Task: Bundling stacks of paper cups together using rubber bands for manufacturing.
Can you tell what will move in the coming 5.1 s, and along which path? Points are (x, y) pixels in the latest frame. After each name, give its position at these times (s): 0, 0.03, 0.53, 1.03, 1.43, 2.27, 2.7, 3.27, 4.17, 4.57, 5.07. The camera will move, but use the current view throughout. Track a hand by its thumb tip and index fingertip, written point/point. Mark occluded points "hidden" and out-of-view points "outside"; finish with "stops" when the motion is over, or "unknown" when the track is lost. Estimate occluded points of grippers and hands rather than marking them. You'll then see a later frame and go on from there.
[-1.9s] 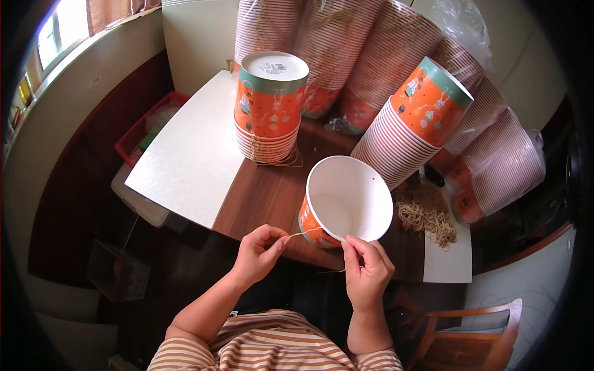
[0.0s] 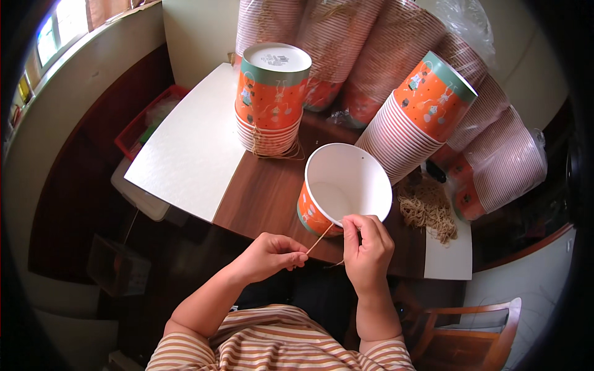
orange paper bucket with white interior: (344, 189) (344, 189) (342, 188) (344, 188) (343, 189) (343, 189) (343, 189) (348, 190) (334, 182) (328, 180) (329, 180)
piece of tan twine: (324, 235) (323, 234) (323, 233) (329, 239) (323, 236) (319, 236) (321, 238) (326, 249) (326, 230) (325, 232) (321, 231)
left hand: (304, 252)/(307, 252) (304, 254)/(307, 254) (303, 254)/(304, 261) (318, 251)/(325, 256) (321, 253)/(320, 252) (317, 249)/(321, 251) (315, 251)/(317, 242) (325, 246)/(338, 229) (320, 233)/(321, 237) (320, 232)/(319, 239) (321, 236)/(321, 234)
right hand: (347, 220)/(351, 220) (347, 220)/(351, 220) (347, 221)/(355, 217) (316, 264)/(318, 257) (320, 260)/(324, 254) (325, 258)/(316, 251) (324, 261)/(320, 258) (324, 262)/(328, 260) (330, 229)/(329, 224) (331, 231)/(326, 226) (330, 232)/(323, 224)

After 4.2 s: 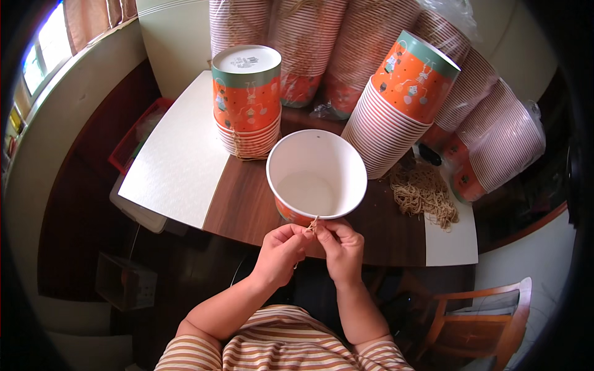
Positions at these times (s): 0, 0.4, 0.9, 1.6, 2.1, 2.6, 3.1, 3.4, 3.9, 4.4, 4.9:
left hand: (307, 231)/(309, 235) (307, 230)/(307, 237) (308, 234)/(308, 232) (305, 235)/(306, 234) (304, 236)/(301, 235) (300, 235)/(297, 231) (301, 235)/(297, 232) (301, 235)/(296, 233) (300, 235)/(294, 232) (297, 236)/(300, 226) unknown
right hand: (318, 226)/(316, 221) (318, 228)/(312, 223) (317, 229)/(309, 222) (319, 225)/(308, 220) (311, 233)/(315, 221) (317, 234)/(321, 221) (316, 231)/(317, 224) (321, 230)/(323, 222) (331, 239)/(334, 229) (323, 233)/(316, 217) (325, 235)/(322, 221)

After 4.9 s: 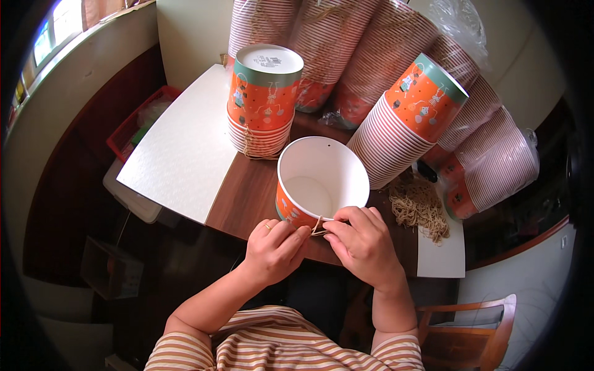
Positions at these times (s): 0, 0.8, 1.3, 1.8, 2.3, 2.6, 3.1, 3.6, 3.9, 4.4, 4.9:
orange paper bucket with white interior: (322, 182) (322, 181) (322, 182) (309, 180) (304, 178) stops
piece of tan twine: (316, 230) (315, 230) (313, 232) (309, 228) (307, 227) (305, 227) (306, 225) (306, 224) (304, 228) (299, 225) (299, 222)
right hand: (332, 238)/(331, 225) (330, 237)/(333, 231) (327, 236)/(330, 233) (314, 226)/(310, 221) (315, 227)/(307, 225) (314, 226)/(307, 222) (314, 227)/(303, 224) (313, 232)/(306, 225) (315, 227)/(305, 224) (312, 222)/(307, 219) (312, 222)/(306, 221)

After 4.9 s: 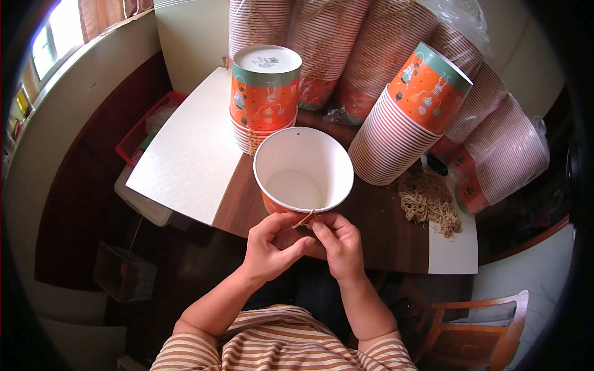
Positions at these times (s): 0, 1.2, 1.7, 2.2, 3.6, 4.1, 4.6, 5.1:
orange paper bucket with white interior: (303, 174) (304, 175) (303, 174) (305, 174) (306, 166) (317, 161) (323, 163) (323, 163)
piece of tan twine: (304, 221) (304, 223) (305, 224) (297, 231) (297, 226) (310, 225) (326, 230) (331, 253)
left hand: (307, 237)/(302, 216) (296, 229)/(300, 227) (298, 233)/(298, 235) (290, 240)/(292, 241) (291, 243)/(288, 249) (293, 253)/(298, 254) (270, 243)/(297, 271) (278, 267)/(288, 282)
right hand: (317, 221)/(311, 220) (311, 224)/(307, 223) (311, 220)/(309, 220) (302, 233)/(300, 230) (305, 200)/(302, 205) (334, 193)/(333, 195) (277, 289)/(280, 263) (333, 251)/(338, 252)

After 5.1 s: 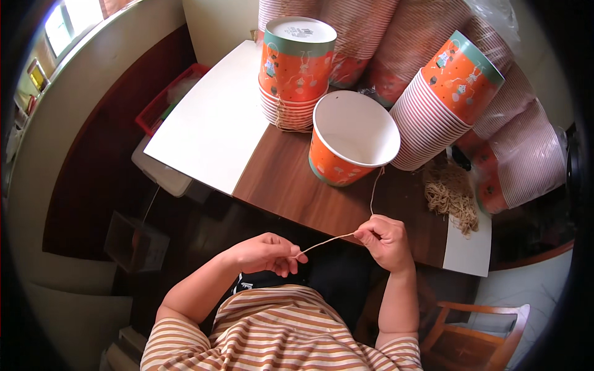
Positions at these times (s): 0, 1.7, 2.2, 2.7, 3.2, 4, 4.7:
orange paper bucket with white interior: (353, 138) (353, 138) (353, 138) (354, 146) (372, 182) stops
piece of tan twine: (353, 234) (359, 214) (364, 203) (370, 209) (383, 173) (406, 182) (406, 181)
left hand: (296, 243)/(304, 261) (316, 255)/(314, 254) (318, 236)/(312, 234) (327, 115)/(327, 104) (327, 167)/(330, 163) (323, 167)/(327, 158) (324, 167)/(326, 158)
right hand: (355, 231)/(360, 233) (324, 254)/(328, 250) (330, 235)/(332, 228) (390, 174)/(390, 174) (359, 168)/(358, 167) (344, 161)/(344, 160) (342, 162)/(345, 162)

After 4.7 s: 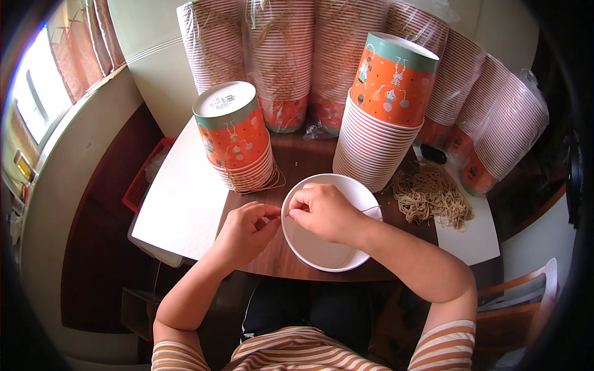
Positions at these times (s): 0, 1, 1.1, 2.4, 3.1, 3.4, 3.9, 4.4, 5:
orange paper bucket with white interior: (330, 223) (328, 229) (327, 228) (312, 230) (319, 230) (318, 229) (291, 218) (279, 219) (279, 219)
piece of tan twine: (364, 211) (359, 221) (358, 218) (291, 235) (302, 231) (300, 240) (280, 239) (266, 233) (270, 234)
left hand: (277, 223)/(279, 212) (270, 280)/(274, 278) (269, 284)/(274, 281) (279, 259)/(285, 255) (282, 272)/(279, 264) (287, 277)/(282, 272) (278, 272)/(274, 269) (272, 273)/(268, 268) (275, 276)/(272, 270)
right hand: (292, 213)/(296, 212) (328, 284)/(321, 261) (332, 283)/(325, 261) (305, 243)/(304, 238) (299, 274)/(301, 270) (311, 287)/(307, 281) (295, 271)/(292, 265) (290, 269)/(282, 263) (287, 270)/(282, 265)

